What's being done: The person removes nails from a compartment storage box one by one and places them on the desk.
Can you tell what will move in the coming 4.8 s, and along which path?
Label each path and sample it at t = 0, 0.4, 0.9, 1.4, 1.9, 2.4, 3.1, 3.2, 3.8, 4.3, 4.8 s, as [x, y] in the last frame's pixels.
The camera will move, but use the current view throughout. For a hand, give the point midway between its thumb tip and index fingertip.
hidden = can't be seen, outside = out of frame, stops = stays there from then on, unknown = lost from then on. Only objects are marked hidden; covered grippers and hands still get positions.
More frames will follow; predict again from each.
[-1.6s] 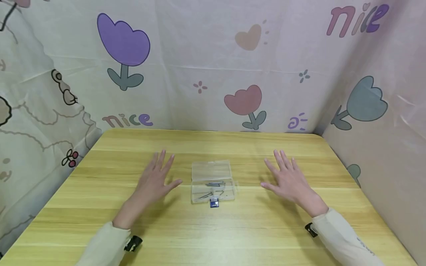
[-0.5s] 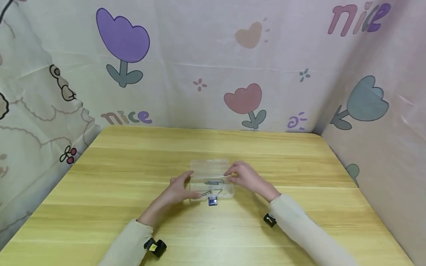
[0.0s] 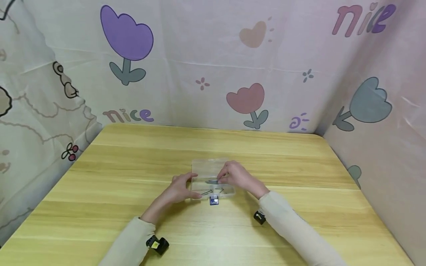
thin metal nail: hidden hidden hidden hidden [212, 180] [216, 165] [237, 161] [240, 162] [251, 169] stops
right hand: [213, 184] [212, 185] [210, 185] [210, 185] [209, 184] [212, 168] [235, 163] [238, 165] [248, 170] stops

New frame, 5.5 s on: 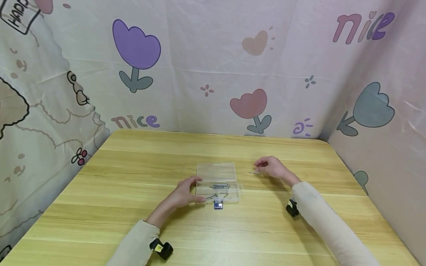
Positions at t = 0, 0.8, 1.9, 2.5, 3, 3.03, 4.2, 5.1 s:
thin metal nail: hidden hidden hidden hidden [219, 187] [219, 186] [221, 178] [236, 168]
right hand: [252, 169] [228, 179] [218, 191] [217, 191] [216, 192] [216, 191] [217, 180] [234, 169]

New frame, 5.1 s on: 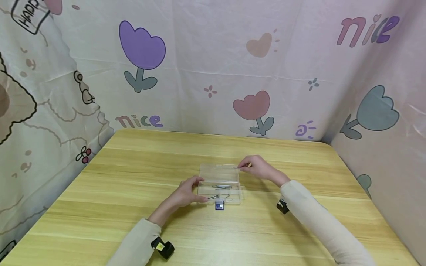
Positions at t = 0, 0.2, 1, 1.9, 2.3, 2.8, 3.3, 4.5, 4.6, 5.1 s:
thin metal nail: [238, 168] [244, 171] [257, 180] stops
right hand: [236, 170] [242, 173] [256, 182] [256, 183] [256, 184] [256, 183] [256, 179] [222, 188] [221, 189] [220, 191]

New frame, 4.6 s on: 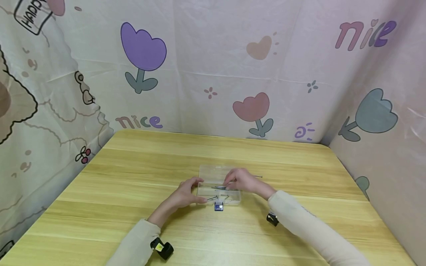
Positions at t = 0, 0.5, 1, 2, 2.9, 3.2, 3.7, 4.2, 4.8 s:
thin metal nail: hidden hidden [222, 188] [222, 175] [239, 171] [243, 175] [250, 180] [257, 186] [257, 189]
right hand: [221, 189] [220, 192] [219, 193] [220, 179] [237, 174] [241, 178] [248, 183] [255, 189] [256, 192]

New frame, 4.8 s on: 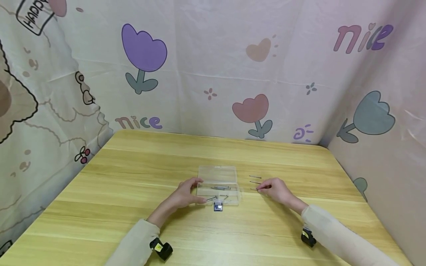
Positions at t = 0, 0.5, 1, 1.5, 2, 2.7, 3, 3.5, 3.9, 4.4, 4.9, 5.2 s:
thin metal nail: hidden hidden hidden hidden hidden hidden hidden hidden [219, 189] [219, 188] [220, 185] [226, 182]
right hand: [255, 193] [255, 192] [255, 193] [256, 192] [250, 182] [226, 186] [219, 189] [216, 192] [216, 192] [215, 192] [216, 189] [222, 184]

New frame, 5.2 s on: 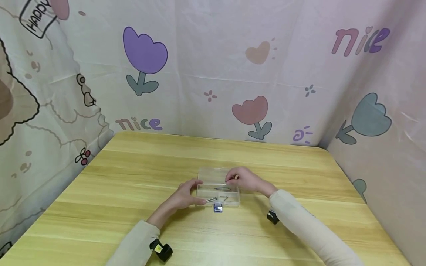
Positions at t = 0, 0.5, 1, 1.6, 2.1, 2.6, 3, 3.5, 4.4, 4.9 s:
thin metal nail: [226, 183] [239, 174] [253, 173] [267, 178] [272, 179] stops
right hand: [221, 185] [236, 176] [251, 174] [264, 180] [270, 182] [270, 183] [270, 183] [271, 182] [261, 175] [236, 183]

